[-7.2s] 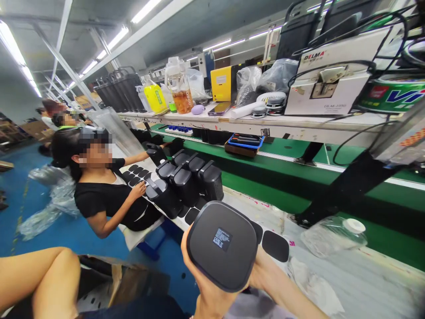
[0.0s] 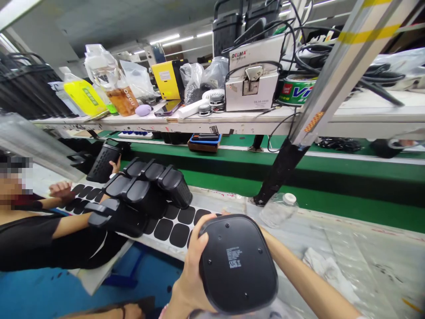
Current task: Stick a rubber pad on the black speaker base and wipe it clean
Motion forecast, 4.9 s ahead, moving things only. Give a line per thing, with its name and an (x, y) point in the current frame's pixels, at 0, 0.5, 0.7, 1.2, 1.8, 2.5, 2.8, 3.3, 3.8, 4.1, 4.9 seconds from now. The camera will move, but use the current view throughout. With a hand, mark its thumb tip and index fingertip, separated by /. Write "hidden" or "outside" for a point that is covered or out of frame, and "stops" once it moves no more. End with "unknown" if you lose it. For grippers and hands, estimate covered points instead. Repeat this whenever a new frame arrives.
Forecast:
black speaker with handle: hidden hidden (224, 254) (206, 228) (202, 235) (201, 238) (238, 241) (247, 237) (236, 235) (240, 239) (241, 235)
black rubber pad: hidden hidden hidden hidden (240, 234) (270, 238) (313, 234) (295, 238) (268, 244) (253, 238) (248, 233)

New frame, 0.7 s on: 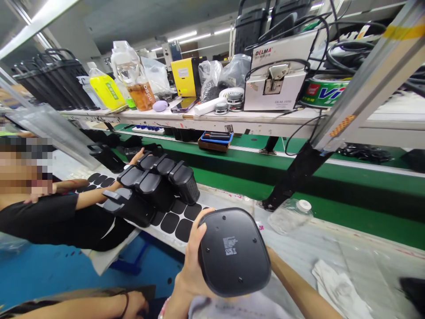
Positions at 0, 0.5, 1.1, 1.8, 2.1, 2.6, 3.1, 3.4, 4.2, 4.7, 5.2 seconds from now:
black speaker with handle: (234, 252) (214, 225) (210, 231) (210, 234) (247, 241) (257, 239) (245, 235) (250, 239) stops
black rubber pad: hidden hidden (246, 236) (278, 244) (330, 244) (311, 246) (279, 248) (264, 240) (258, 235) stops
left hand: (240, 291)/(202, 219) (222, 242)/(198, 214) (222, 250)/(197, 224) (222, 251)/(197, 225) (253, 263)/(236, 229) (260, 270)/(245, 229) (255, 268)/(234, 210) (259, 273)/(237, 211) (259, 267)/(237, 208) stops

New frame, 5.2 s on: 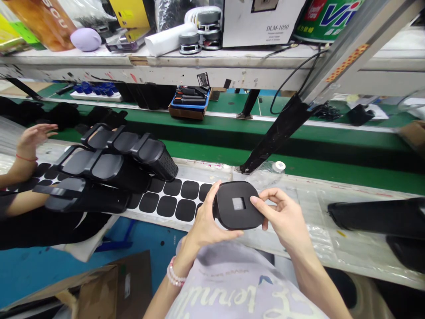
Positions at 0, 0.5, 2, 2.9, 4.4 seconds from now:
black speaker with handle: (232, 206) (232, 206) (240, 211) (229, 198) (221, 203)
black rubber pad: (240, 205) (240, 205) (241, 209) (228, 197) hidden
white wiping cloth: (302, 226) (302, 226) (302, 226) (302, 226) (315, 215)
left hand: (240, 232)/(217, 181) (240, 232)/(218, 181) (237, 233)/(228, 186) (225, 213)/(216, 177) (192, 196)/(194, 196)
right hand: (252, 196)/(260, 200) (252, 197)/(260, 200) (252, 199)/(266, 200) (246, 203)/(240, 179) (337, 212)/(322, 202)

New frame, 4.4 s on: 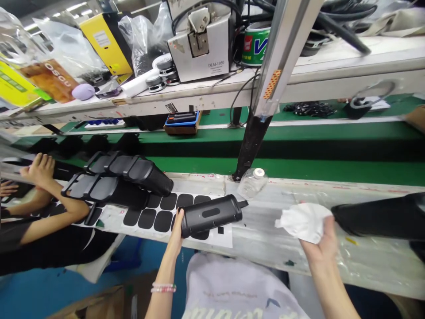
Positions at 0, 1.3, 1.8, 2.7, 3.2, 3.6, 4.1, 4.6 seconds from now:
black speaker with handle: (212, 214) (208, 205) (209, 205) (211, 208) (209, 209) stops
white wiping cloth: (304, 222) (200, 204) (234, 216) (241, 212) (176, 212) (194, 197) stops
left hand: (182, 210)/(185, 209) (184, 195)/(191, 202) stops
right hand: (328, 217)/(311, 207) (209, 218)/(208, 205) (247, 210)/(241, 218) (246, 211)/(245, 208) (181, 231)/(176, 223) (207, 200)/(208, 193) stops

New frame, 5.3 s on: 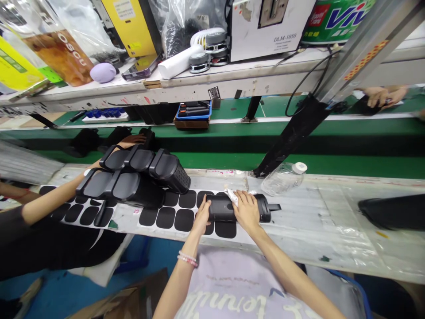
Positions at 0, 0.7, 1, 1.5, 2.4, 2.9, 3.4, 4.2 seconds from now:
black speaker with handle: (236, 208) (236, 208) (237, 208) (237, 208) (236, 209) (235, 210) (238, 210) (258, 192)
white wiping cloth: (232, 196) (231, 196) (232, 196) (232, 196) (276, 196) (261, 199) (281, 213) (395, 191)
right hand: (235, 201)/(233, 192) (235, 200)/(233, 191) (235, 200)/(233, 192) (234, 201)/(234, 192) (278, 196)/(274, 187) (248, 207)/(245, 196) (275, 202)/(272, 207) (368, 192)/(354, 181)

